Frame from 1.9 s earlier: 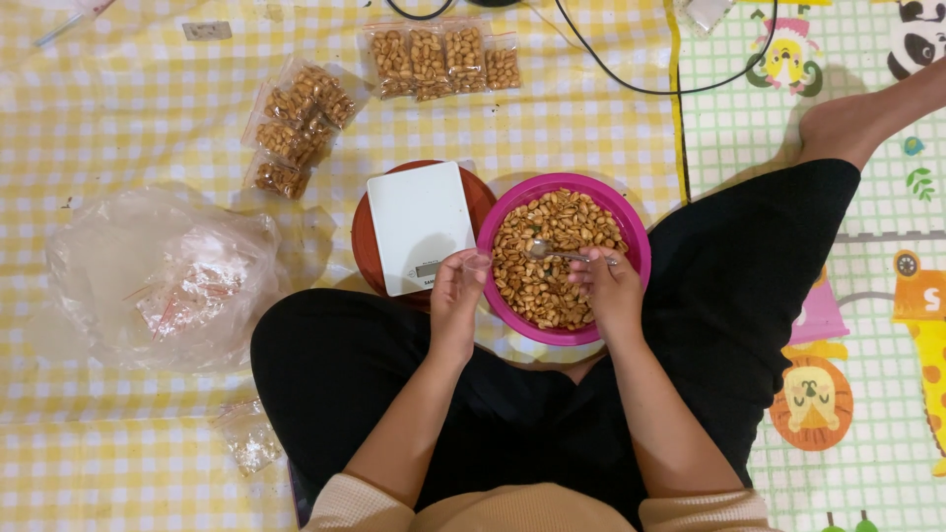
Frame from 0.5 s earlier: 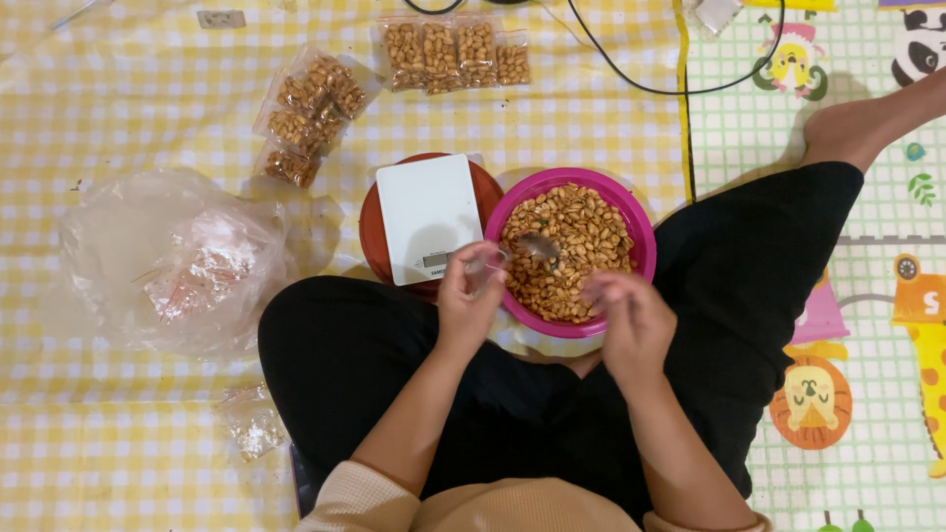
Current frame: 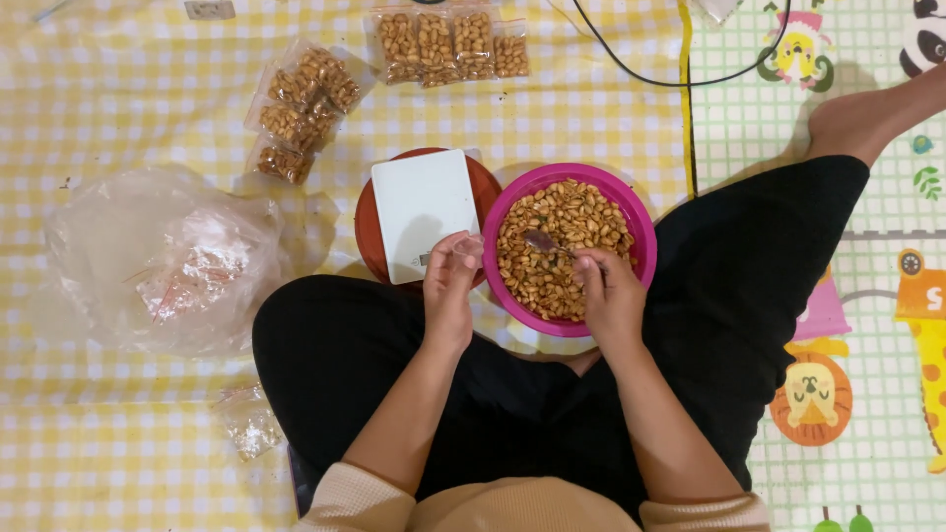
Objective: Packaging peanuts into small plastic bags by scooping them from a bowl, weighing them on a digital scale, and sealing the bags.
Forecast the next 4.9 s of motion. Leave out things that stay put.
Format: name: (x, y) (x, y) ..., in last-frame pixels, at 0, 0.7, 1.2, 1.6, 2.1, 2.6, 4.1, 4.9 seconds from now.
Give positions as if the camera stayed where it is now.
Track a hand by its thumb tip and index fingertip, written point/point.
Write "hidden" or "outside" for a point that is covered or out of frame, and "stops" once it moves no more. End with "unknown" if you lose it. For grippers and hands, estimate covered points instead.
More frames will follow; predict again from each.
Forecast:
small metal spoon: (560, 250) (550, 256) (554, 254) (549, 258) (547, 267) (546, 264) (529, 275) (579, 256)
small clear plastic bag: (464, 257) (466, 259) (466, 260) (467, 260) (465, 260) (466, 259) (467, 260) (494, 268)
left hand: (474, 254)/(465, 232) (476, 258)/(468, 236) (477, 258)/(470, 238) (477, 258)/(470, 238) (477, 257)/(470, 238) (476, 258)/(470, 239) (476, 258)/(471, 239) (507, 272)/(505, 244)
right hand: (589, 258)/(578, 253) (570, 255)/(559, 254) (582, 251)/(569, 256) (576, 254)/(560, 256) (565, 265)/(557, 266) (583, 259)/(567, 266) (541, 277)/(534, 279) (639, 257)/(614, 259)

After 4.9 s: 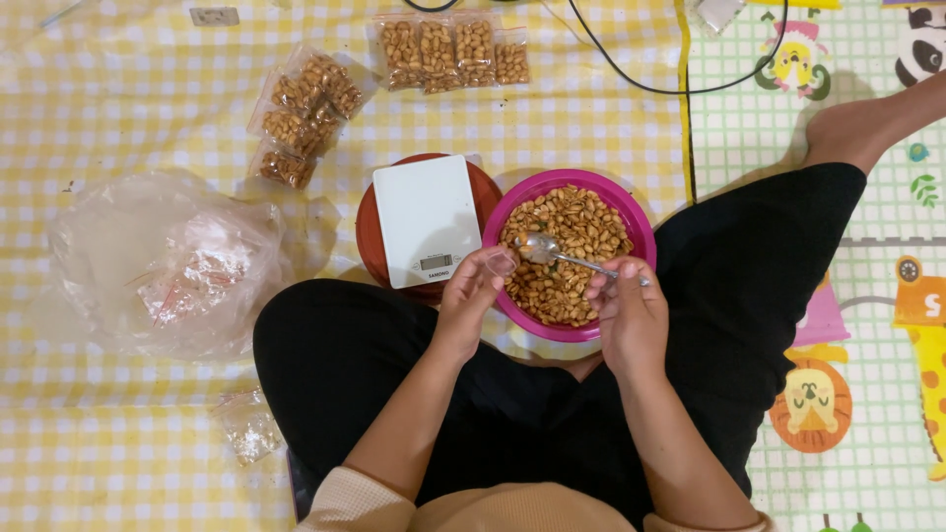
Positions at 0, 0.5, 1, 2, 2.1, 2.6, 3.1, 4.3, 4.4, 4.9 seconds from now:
small metal spoon: (575, 260) (559, 263) (554, 281) (551, 281) (551, 283) (550, 279) (573, 261) (540, 283) (533, 286) (521, 295)
small clear plastic bag: (491, 272) (489, 270) (471, 265) (474, 264) (475, 264) (475, 265) (486, 271) (474, 267) stops
left hand: (503, 275)/(502, 248) (497, 273)/(499, 246) (478, 261)/(477, 241) (481, 261)/(480, 240) (479, 261)/(479, 241) (481, 263)/(479, 242) (496, 271)/(497, 245) (479, 264)/(481, 242) stops
right hand: (634, 262)/(609, 263) (618, 283)/(592, 276) (580, 273)/(562, 279) (586, 265)/(565, 272) (588, 265)/(567, 273) (582, 265)/(562, 270) (634, 258)/(604, 257) (563, 279)/(548, 282) (548, 287)/(540, 284) (523, 302)/(523, 298)

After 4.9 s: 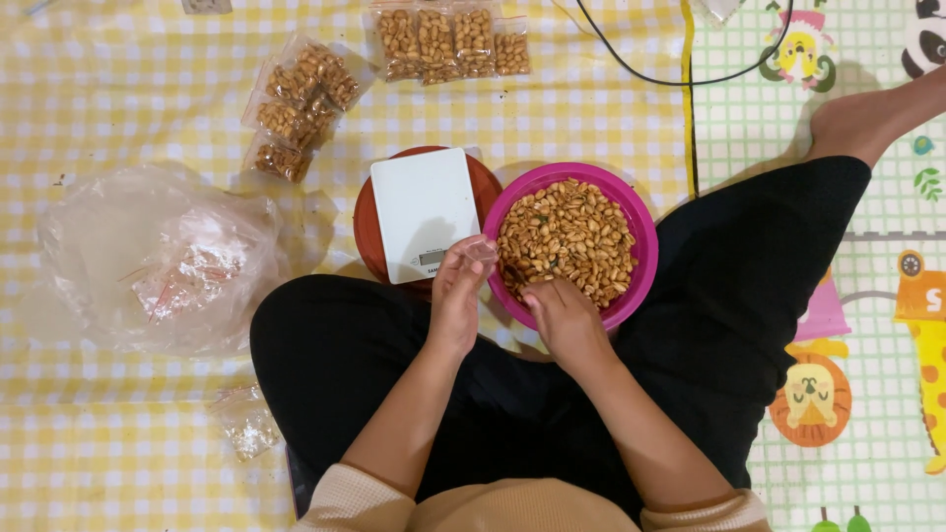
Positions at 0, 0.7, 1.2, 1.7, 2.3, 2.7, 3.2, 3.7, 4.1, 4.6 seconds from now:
small metal spoon: (523, 288) (515, 287) (542, 273) (576, 253) (567, 263) (571, 272) (562, 273) (540, 280) (551, 274) (565, 268)
left hand: (480, 257)/(482, 235) (480, 258)/(482, 235) (482, 257)/(483, 234) (492, 265)/(504, 240) (473, 264)/(499, 233) (450, 258)/(472, 227) (458, 259)/(476, 228) stops
right hand: (525, 295)/(525, 291) (505, 303)/(520, 303) (579, 269)/(559, 267) (638, 253)/(610, 250) (634, 287)/(603, 275) (604, 269)/(592, 268) (582, 270)/(570, 269) (537, 287)/(544, 284) (561, 274)/(558, 276) (608, 256)/(588, 262)

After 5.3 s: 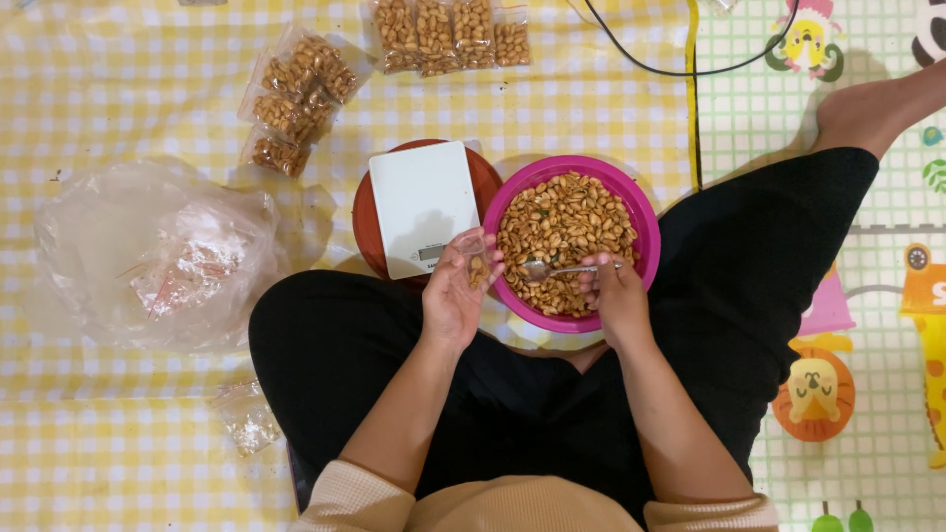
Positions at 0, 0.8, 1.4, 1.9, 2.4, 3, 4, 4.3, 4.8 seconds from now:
small metal spoon: (563, 269) (559, 244) (572, 244) (555, 268) (598, 243) (564, 246) (554, 245) (542, 246) (554, 247)
small clear plastic bag: (476, 262) (477, 264) (487, 265) (497, 267) (491, 266) (470, 258) stops
left hand: (460, 260)/(478, 226) (462, 263)/(480, 231) (479, 264)/(494, 234) (499, 268)/(511, 239) (461, 255)/(493, 228) (465, 253)/(465, 225) stops
right hand: (606, 256)/(586, 260) (587, 247)/(574, 249) (622, 245)/(604, 241) (596, 286)/(576, 282) (654, 253)/(628, 249) (589, 252)/(574, 251) (581, 251)/(567, 251) (558, 257)/(548, 251) (589, 250)/(571, 253)

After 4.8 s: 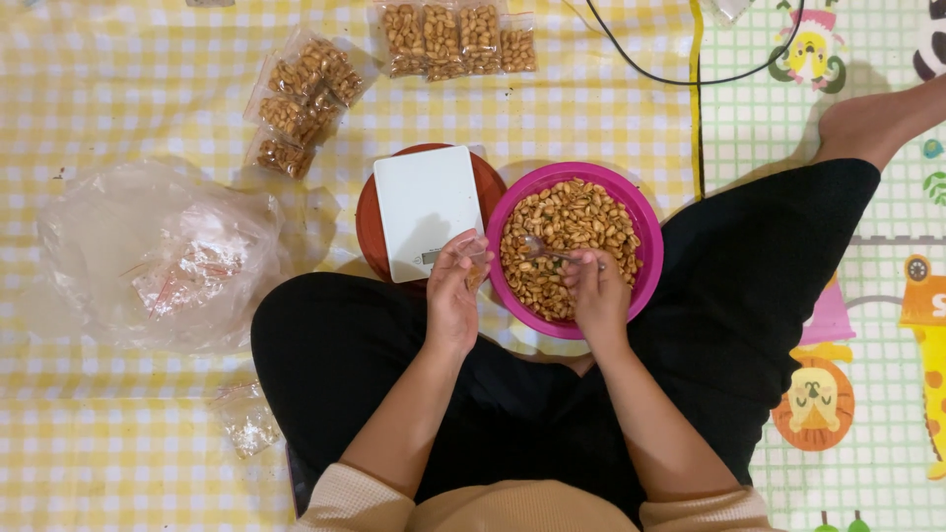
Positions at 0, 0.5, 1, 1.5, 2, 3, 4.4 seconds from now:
small metal spoon: (556, 253) (558, 256) (548, 261) (561, 255) (578, 255) (553, 253) (542, 256)
small clear plastic bag: (475, 262) (475, 263) (475, 263) (476, 264) (511, 273) (476, 259) (476, 259)
left hand: (469, 257)/(471, 232) (469, 257)/(471, 232) (470, 258)/(473, 232) (469, 260)/(472, 233) (508, 277)/(522, 249) (463, 258)/(474, 226) (466, 258)/(475, 226)
right hand: (590, 256)/(572, 258) (587, 258)/(572, 259) (564, 264)/(554, 264) (602, 252)/(584, 251) (637, 256)/(611, 254) (581, 258)/(565, 255) (579, 257)/(559, 257)

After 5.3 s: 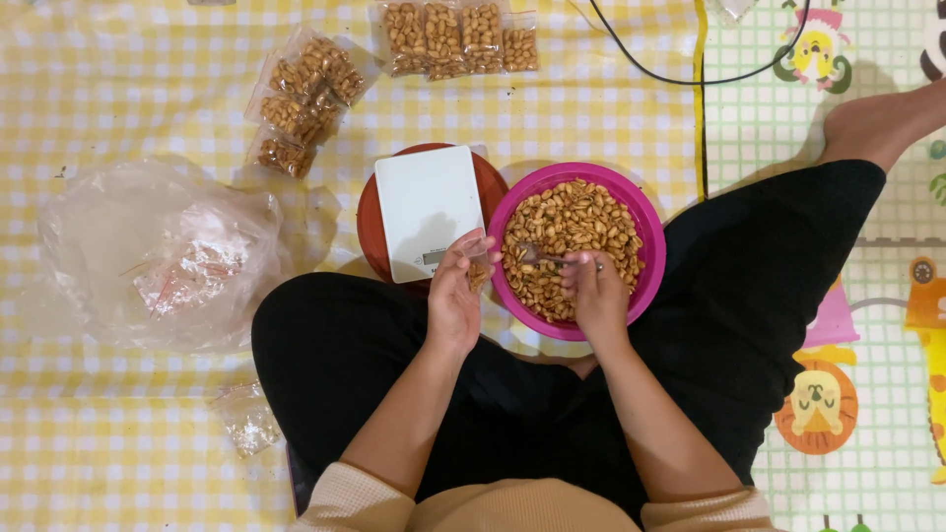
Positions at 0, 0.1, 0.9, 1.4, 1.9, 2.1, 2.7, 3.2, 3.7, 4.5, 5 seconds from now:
small metal spoon: (551, 259) (553, 257) (546, 258) (550, 259) (556, 261) (556, 261) (579, 264) (570, 271) (601, 263) (570, 280) (553, 270)
small clear plastic bag: (476, 262) (477, 262) (476, 264) (478, 264) (476, 264) (477, 264) (509, 279) (515, 281) (508, 285) (484, 267) (479, 265)
left hand: (468, 260)/(478, 229) (467, 259)/(477, 228) (467, 260)/(477, 229) (466, 262)/(478, 231) (468, 262)/(478, 231) (467, 262)/(479, 231) (505, 279)/(526, 259) (510, 284)/(532, 260) (484, 269)/(523, 250) (470, 251)/(489, 234) (465, 250)/(474, 234)
right hand: (587, 255)/(567, 259) (591, 253)/(570, 254) (579, 256)/(559, 259) (584, 255)/(565, 256) (597, 252)/(576, 258) (599, 252)/(575, 257) (642, 265)/(610, 265) (641, 276)/(612, 279) (666, 266)/(638, 267) (606, 273)/(586, 278) (574, 276)/(560, 273)

